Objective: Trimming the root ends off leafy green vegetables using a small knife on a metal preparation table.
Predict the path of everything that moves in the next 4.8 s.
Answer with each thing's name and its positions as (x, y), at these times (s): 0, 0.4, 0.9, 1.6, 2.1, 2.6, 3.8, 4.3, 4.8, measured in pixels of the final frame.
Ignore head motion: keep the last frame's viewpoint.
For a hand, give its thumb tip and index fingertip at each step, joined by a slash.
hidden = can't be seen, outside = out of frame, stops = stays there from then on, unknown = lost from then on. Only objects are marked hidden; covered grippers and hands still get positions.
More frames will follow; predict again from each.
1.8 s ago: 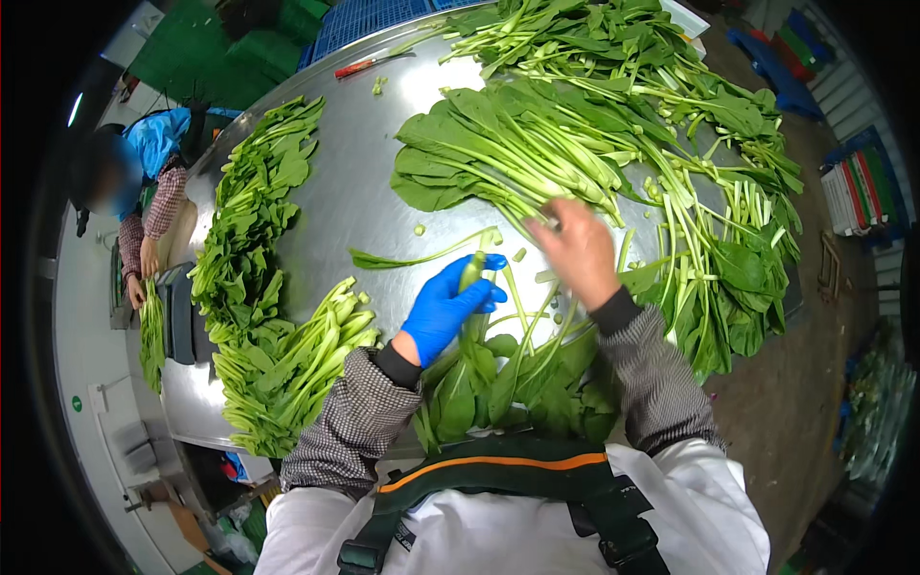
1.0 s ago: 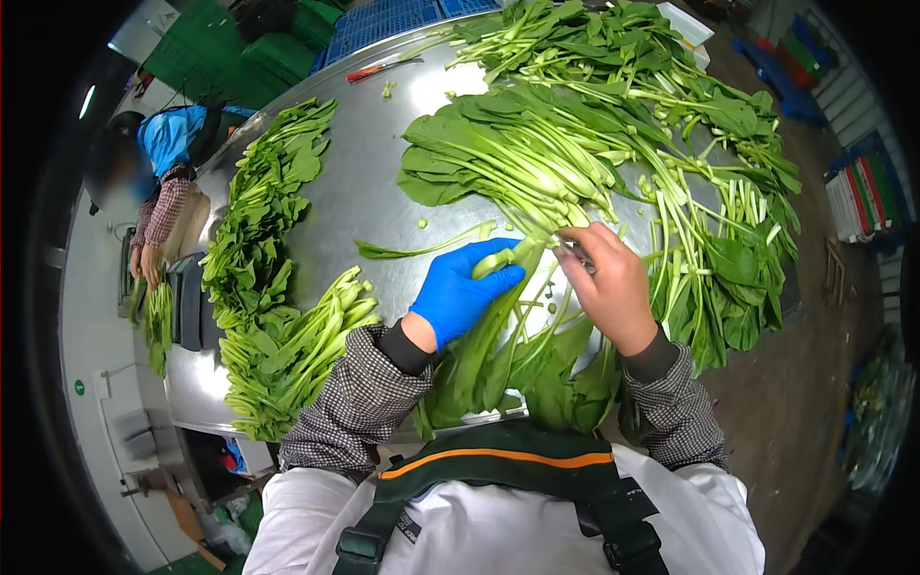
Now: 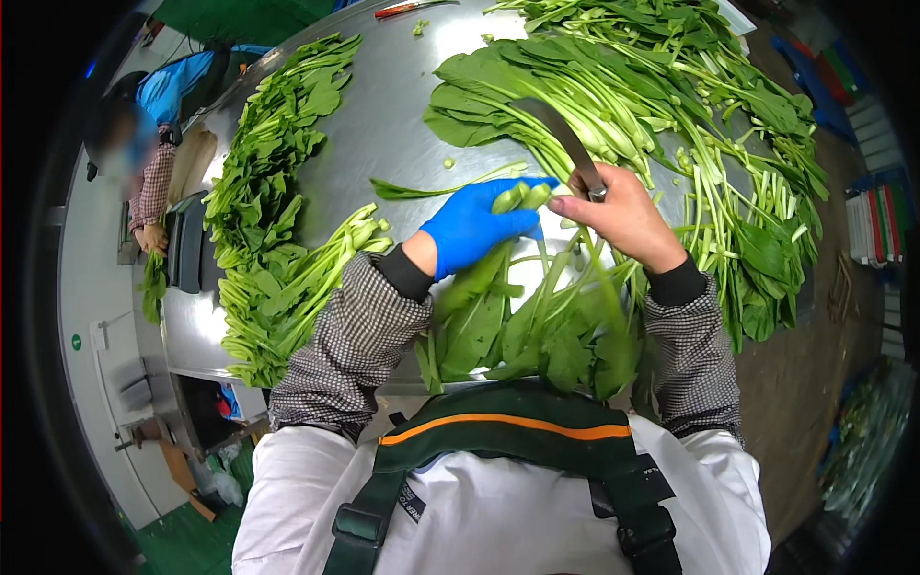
curved knife: (571, 144) (573, 141) (574, 139) (602, 217) (617, 184) (647, 158) (622, 192) (599, 206) (654, 161)
leafy green stalk: (497, 210) (354, 270) hidden hidden hidden hidden hidden hidden hidden
leafy green stalk: (496, 252) (346, 282) hidden hidden hidden hidden hidden hidden hidden
leafy green stalk: hidden (560, 152) (544, 122) (543, 265) (551, 274) (530, 239) (529, 213) (532, 224) (489, 235)
leafy green stalk: hidden hidden hidden hidden hidden hidden (539, 258) (545, 276) (585, 264)
left hand: (535, 221)/(544, 188) (370, 255)/(350, 215) (454, 240)/(449, 201) (582, 244)/(584, 219) (560, 238)/(563, 198) (540, 194)/(545, 175) (575, 222)/(573, 197) (580, 232)/(585, 221) (548, 178)/(544, 162)
right hand: (554, 203)/(573, 199) (587, 195)/(608, 189) (581, 162)/(601, 157) (620, 225)/(628, 220) (591, 232)/(592, 212) (617, 187)/(609, 193) (626, 202)/(635, 189) (615, 218)/(618, 210) (618, 189)/(614, 203)

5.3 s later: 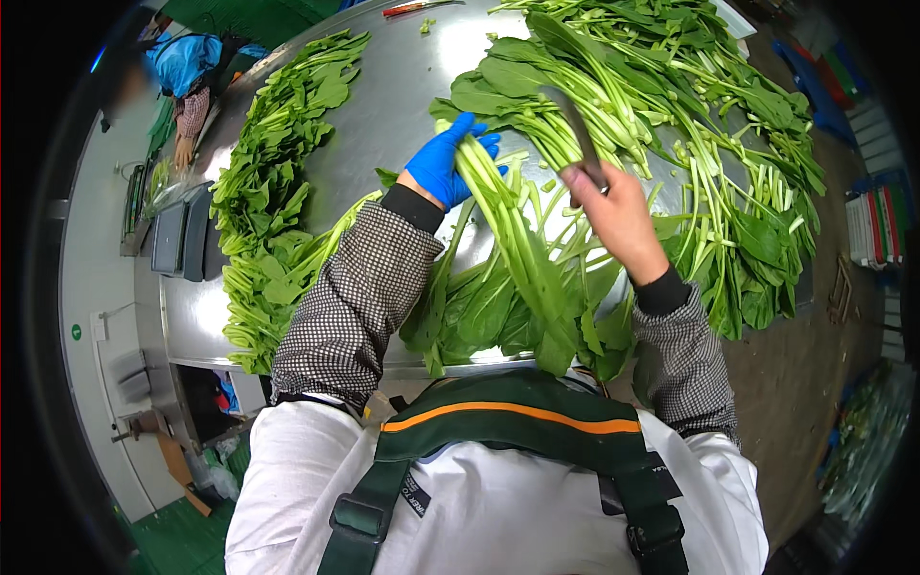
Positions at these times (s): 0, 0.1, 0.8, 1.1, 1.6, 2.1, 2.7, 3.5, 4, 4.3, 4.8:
curved knife: (584, 141) (531, 183) (533, 213) (575, 197) (570, 172) (565, 152) (614, 183) (619, 148) (621, 182) (588, 188) (672, 148)
leafy green stalk: (500, 208) (489, 204) (493, 218) (511, 214) (345, 245) hidden hidden hidden hidden hidden hidden
leafy green stalk: (517, 223) (506, 217) (511, 232) (529, 227) (339, 256) hidden hidden hidden hidden hidden hidden
leafy green stalk: hidden hidden hidden hidden (550, 149) (538, 150) (566, 220) (565, 245) (523, 237) (534, 247) (591, 229)
left hand: (464, 116)/(485, 128) (446, 119)/(466, 133) (454, 132)/(459, 149) (463, 139)/(471, 150) (371, 227)/(357, 177) (491, 234)/(494, 177) (594, 216)/(592, 174) (594, 237)/(578, 170) (544, 186)/(567, 190) (552, 197)/(574, 205) (513, 145)/(486, 95)
right hand: (564, 175)/(565, 178) (524, 222)/(543, 198) (527, 262)/(544, 241) (560, 237)/(562, 241) (584, 183)/(600, 173) (577, 177)/(592, 173) (645, 197)/(649, 185) (589, 188)/(603, 177) (620, 196)/(629, 173) (610, 198)/(616, 184) (639, 170)/(627, 175)

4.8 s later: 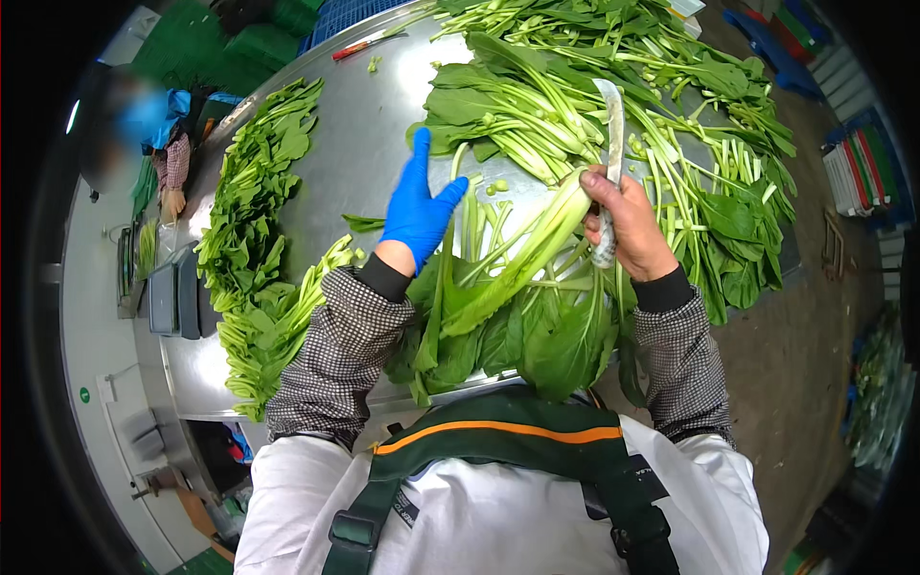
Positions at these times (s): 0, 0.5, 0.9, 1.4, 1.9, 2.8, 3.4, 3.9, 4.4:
curved knife: (614, 148) (574, 132) (568, 160) (572, 161) (579, 161) (584, 162) (575, 133) (587, 192) (587, 166)
leafy green stalk: (538, 247) (447, 229) (311, 214) (297, 263) stops
leafy green stalk: hidden hidden hidden (524, 137) (504, 227) (448, 254) (436, 228) (494, 207) (489, 213)
leafy green stalk: hidden hidden hidden hidden hidden (542, 148) (541, 137) (520, 222) (505, 228)
left hand: (460, 176)/(428, 131) (413, 166)/(455, 152) (334, 207)/(330, 191) (364, 260)/(348, 226) (533, 231)/(534, 191) (474, 220)/(483, 199) (474, 224)/(470, 192) (535, 218)/(528, 177) (529, 232)/(507, 189)
right hand: (581, 178)/(574, 184) (552, 157)/(542, 177) (555, 188)/(561, 189) (546, 174)/(556, 163) (558, 210)/(561, 187) (567, 206)/(574, 208) (564, 157)/(581, 154) (582, 200)/(591, 186) (565, 203)/(572, 191)

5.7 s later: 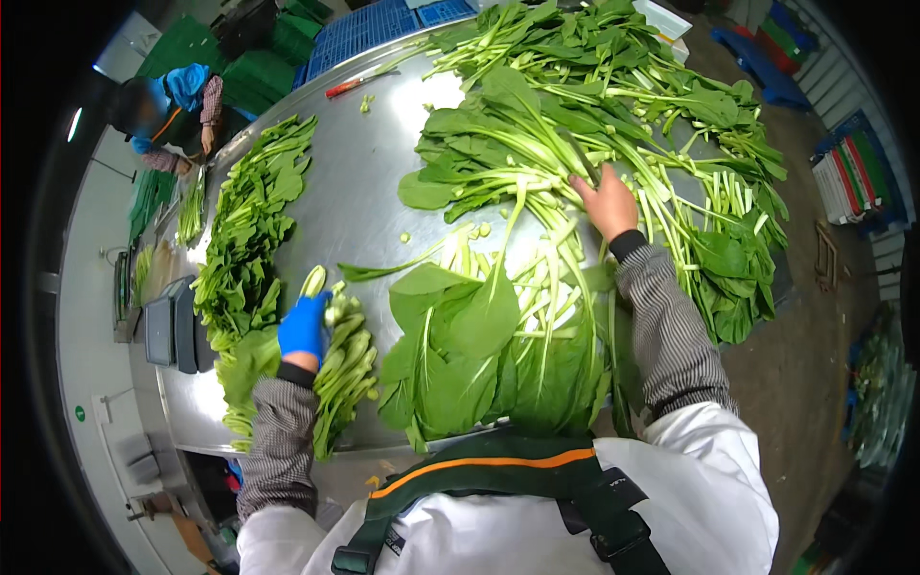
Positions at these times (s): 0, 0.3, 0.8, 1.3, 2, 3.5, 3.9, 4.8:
curved knife: (585, 161) (579, 156) (541, 257) (542, 222) (562, 166) (605, 241) (575, 203) (538, 251)
leafy green stalk: (546, 141) (532, 146) (477, 336) (470, 320) (430, 276) (509, 281) (468, 286) (486, 273)
leafy green stalk: hidden hidden hidden hidden (517, 192) (533, 343) hidden hidden
leafy green stalk: hidden hidden hidden hidden hidden hidden (537, 185) (494, 327)
left hand: (326, 321)/(326, 297) (380, 306)/(354, 260) (514, 277)/(512, 261) (484, 267)/(509, 270) (463, 277)/(462, 253) (540, 301)/(537, 261) (495, 303)/(495, 274) (522, 280)/(530, 266)
right hand: (573, 180)/(601, 177) (568, 183)/(574, 184) (558, 267)/(566, 253) (537, 252)/(537, 240) (564, 192)/(574, 193) (587, 281)/(589, 278) (570, 211)/(587, 208) (563, 260)/(575, 255)

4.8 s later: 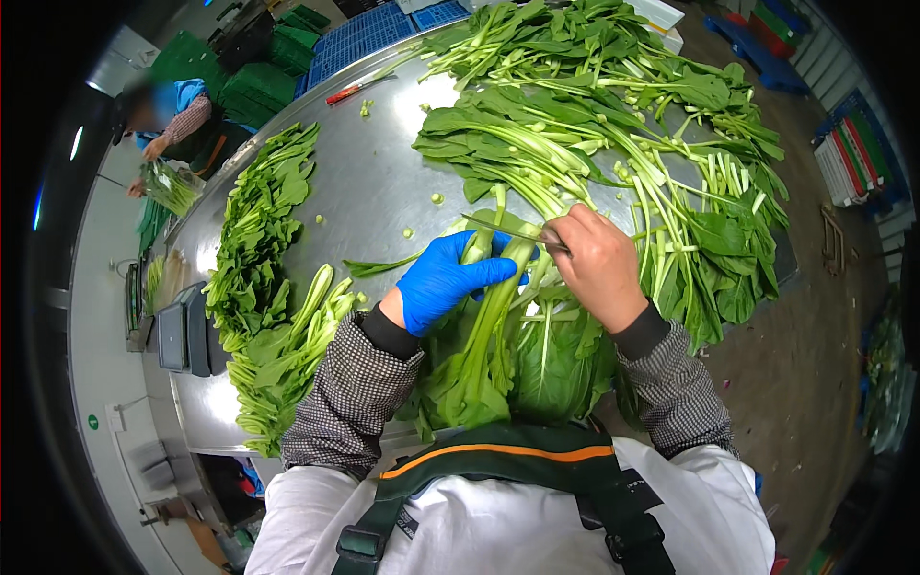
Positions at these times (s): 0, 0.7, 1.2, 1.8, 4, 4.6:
curved knife: (523, 234) (539, 225) (515, 261) (529, 247) hidden hidden
leafy green stalk: (473, 259) (423, 257) (466, 263) (472, 274) hidden hidden
leafy green stalk: (490, 316) (522, 310) (526, 296) (494, 321) hidden hidden
pile of loose outer leaves: (532, 352) (532, 352) (532, 352) (532, 352) (657, 287) (695, 231)
left hand: (508, 263)/(517, 250) (449, 257)/(443, 234) (496, 265)/(494, 258) (506, 279)/(511, 260) (450, 317)/(438, 278) (484, 317)/(483, 292)
right hand: (549, 242)/(561, 236) (536, 249)/(557, 256) (523, 280)/(544, 279) (541, 257)/(552, 254) (658, 272)/(662, 250) (595, 208)/(610, 193)

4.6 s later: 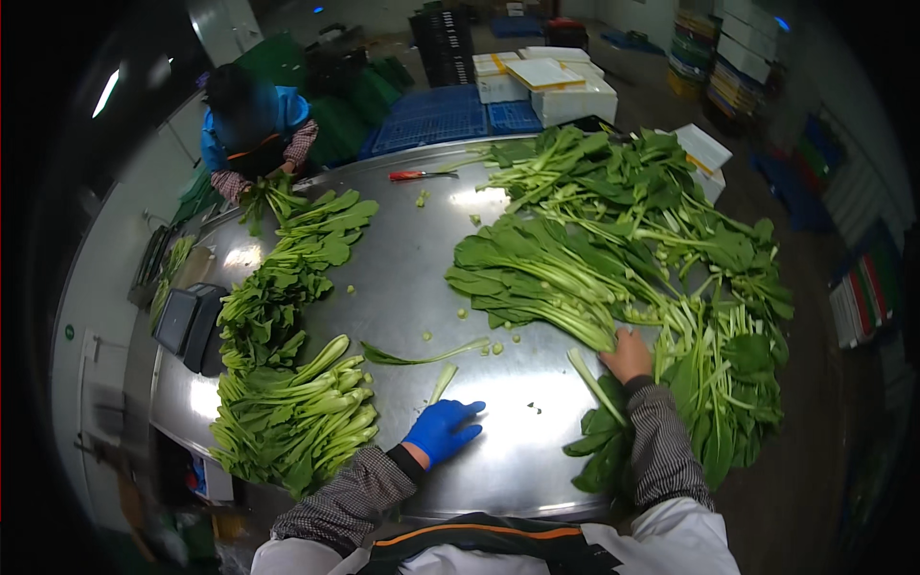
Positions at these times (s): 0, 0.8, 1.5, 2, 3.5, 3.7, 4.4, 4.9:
curved knife: hidden (583, 368) (600, 346) hidden (597, 321) (610, 291) hidden hidden
leafy green stalk: (561, 319) (533, 409) (545, 420) (461, 389) (476, 371) (396, 341) (318, 427) (317, 454)
leafy green stalk: hidden hidden hidden (551, 300) (496, 392) (415, 358) (325, 438) (324, 461)
left hand: (475, 429)/(481, 407) (564, 390)/(562, 367) (535, 387)/(510, 305) (490, 390)/(494, 377) (500, 341)/(510, 322) (430, 323)/(427, 282) (390, 421)/(355, 369) (382, 435)/(359, 400)
right hand: (602, 352)/(620, 341) (605, 379)/(611, 369) (569, 382)/(571, 377) (583, 326)/(595, 316) (586, 351)/(588, 347) (608, 311)/(620, 302) (610, 296)/(619, 285) (599, 297)/(609, 282)

